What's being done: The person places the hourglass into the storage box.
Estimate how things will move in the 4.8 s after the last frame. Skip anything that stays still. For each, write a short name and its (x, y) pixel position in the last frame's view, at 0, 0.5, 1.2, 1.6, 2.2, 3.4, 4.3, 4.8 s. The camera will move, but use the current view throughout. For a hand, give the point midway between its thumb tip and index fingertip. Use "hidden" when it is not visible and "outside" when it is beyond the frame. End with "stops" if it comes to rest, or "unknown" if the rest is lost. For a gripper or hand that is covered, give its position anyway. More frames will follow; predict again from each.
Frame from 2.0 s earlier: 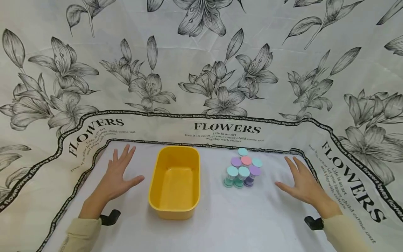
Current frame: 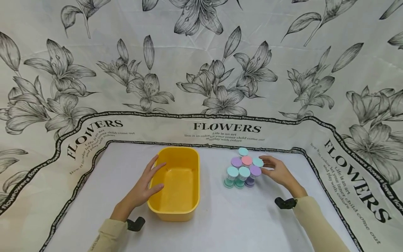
mint green hourglass: (257, 163) (257, 164) (269, 154) (262, 140) (224, 140) (183, 158) (173, 173) (173, 174)
right hand: (265, 162) (262, 163) (276, 148) (269, 133) (231, 132) (189, 153) (179, 167) (177, 167)

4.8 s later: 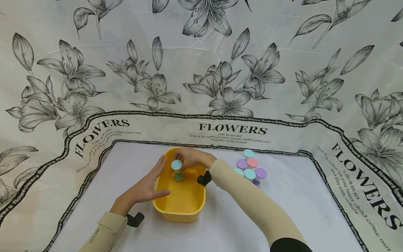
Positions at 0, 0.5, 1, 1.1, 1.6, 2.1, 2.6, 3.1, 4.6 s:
right hand: (182, 165) (182, 165) (182, 164) (182, 164) (186, 161) (202, 144) (237, 138) (266, 152) (264, 175)

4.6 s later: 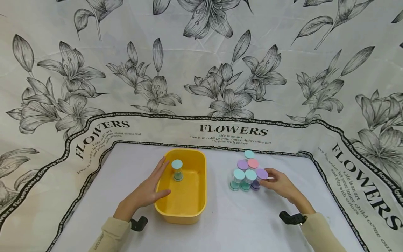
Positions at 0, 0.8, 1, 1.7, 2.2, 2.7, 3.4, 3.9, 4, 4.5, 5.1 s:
purple hourglass: (259, 180) (260, 180) (263, 178) (258, 158) (230, 158) (212, 154) (192, 156) (190, 160) (189, 161) (190, 168) (190, 170)
right hand: (265, 176) (267, 174) (270, 170) (264, 151) (236, 152) (216, 149) (195, 150) (192, 156) (192, 157) (196, 166) (197, 167)

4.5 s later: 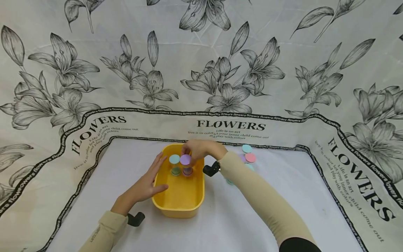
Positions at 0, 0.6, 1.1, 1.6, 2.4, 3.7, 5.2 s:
mint green hourglass: (249, 167) (249, 167) (249, 167) (249, 167) (249, 167) (249, 167) (249, 177)
right hand: (193, 162) (194, 164) (193, 163) (192, 161) (206, 146) (261, 168) (256, 170)

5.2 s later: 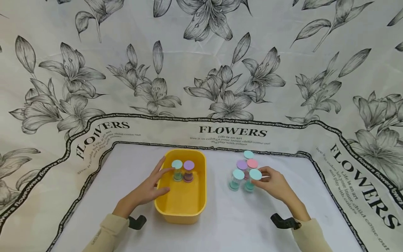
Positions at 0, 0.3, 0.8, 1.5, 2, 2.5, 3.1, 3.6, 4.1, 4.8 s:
mint green hourglass: (253, 181) (256, 176) (236, 164) (194, 167) (184, 177) (177, 182) stops
right hand: (258, 175) (261, 171) (242, 160) (199, 163) (189, 174) (182, 178) stops

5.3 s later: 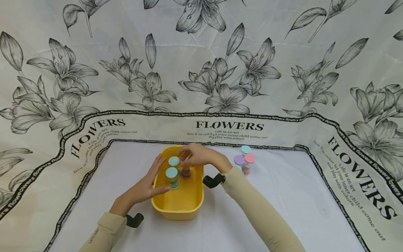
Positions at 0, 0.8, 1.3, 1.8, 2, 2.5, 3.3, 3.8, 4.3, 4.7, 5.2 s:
mint green hourglass: (237, 169) (237, 169) (237, 169) (237, 169) (237, 169) (232, 174) (230, 175) (221, 161) (197, 155) (185, 162) (181, 169)
right hand: (186, 161) (233, 152) (247, 162) (244, 170) (243, 172) (241, 172) (238, 172) (229, 158) (208, 152) (194, 160) (187, 167)

